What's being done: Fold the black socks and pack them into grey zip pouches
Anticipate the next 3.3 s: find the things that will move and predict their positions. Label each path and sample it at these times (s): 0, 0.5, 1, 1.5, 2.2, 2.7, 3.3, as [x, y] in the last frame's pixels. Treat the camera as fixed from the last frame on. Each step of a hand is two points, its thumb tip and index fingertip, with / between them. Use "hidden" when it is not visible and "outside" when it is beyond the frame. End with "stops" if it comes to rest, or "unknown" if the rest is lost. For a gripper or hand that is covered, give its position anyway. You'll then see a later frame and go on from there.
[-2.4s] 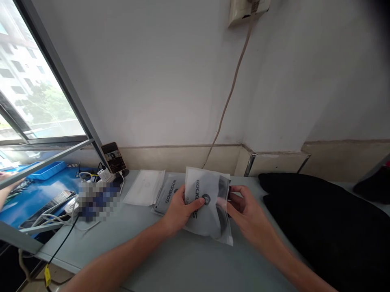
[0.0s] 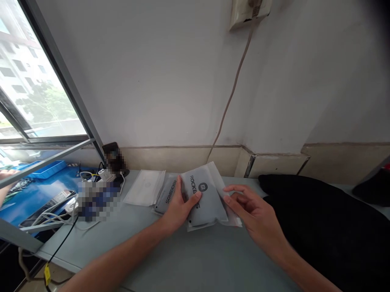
grey ROCKBROS zip pouch with black socks: [207, 197] [233, 199] [235, 204] [234, 205] [202, 193] [215, 204] [202, 201]
left hand: [199, 192]/[183, 174] [202, 199]/[206, 200] [208, 214]/[213, 212] [202, 213]/[208, 214] [172, 182]/[177, 183] [208, 214]/[205, 195] [195, 187]/[196, 188]
right hand: [225, 195]/[224, 193] [220, 206]/[217, 202] [222, 212]/[213, 205] [226, 209]/[219, 210] [231, 191]/[229, 202] [221, 195]/[213, 191] [210, 211]/[206, 214]

